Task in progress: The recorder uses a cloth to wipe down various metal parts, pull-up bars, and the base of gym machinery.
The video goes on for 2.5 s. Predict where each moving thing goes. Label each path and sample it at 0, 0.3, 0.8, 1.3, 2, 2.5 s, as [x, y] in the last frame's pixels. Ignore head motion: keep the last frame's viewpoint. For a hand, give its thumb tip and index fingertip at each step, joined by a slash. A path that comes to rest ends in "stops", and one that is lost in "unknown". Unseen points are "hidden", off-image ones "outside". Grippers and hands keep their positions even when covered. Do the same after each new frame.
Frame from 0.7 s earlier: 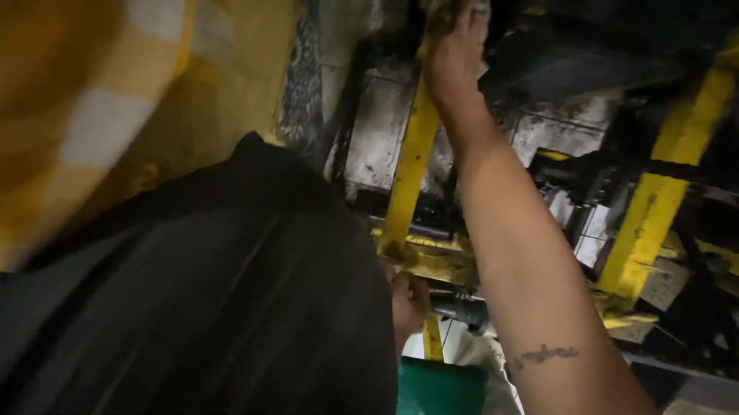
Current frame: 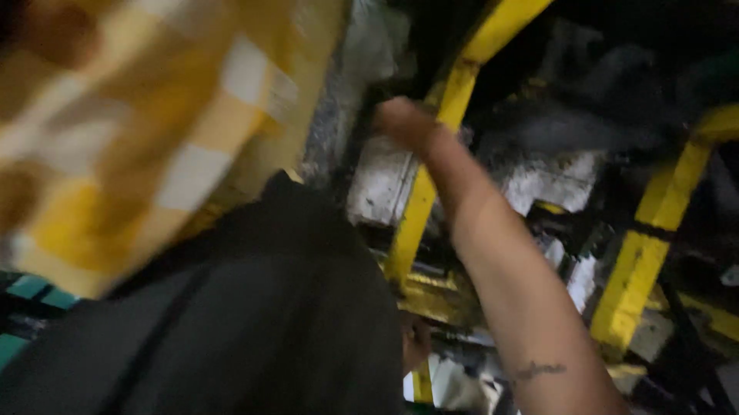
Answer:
dirty off-white cloth: [375, 104] [426, 39] [430, 175] [425, 253] [384, 347] [363, 353]
left hand: [384, 286]/[384, 285] [392, 295]/[393, 291] [404, 322]/[398, 333] [327, 380]/[333, 392] [299, 374]/[311, 366] [331, 358]/[342, 354]
right hand: [381, 124]/[375, 123] [388, 93]/[385, 84] [413, 196]/[409, 189] [436, 284]/[436, 265] [382, 360]/[395, 342] [397, 334]/[393, 328]

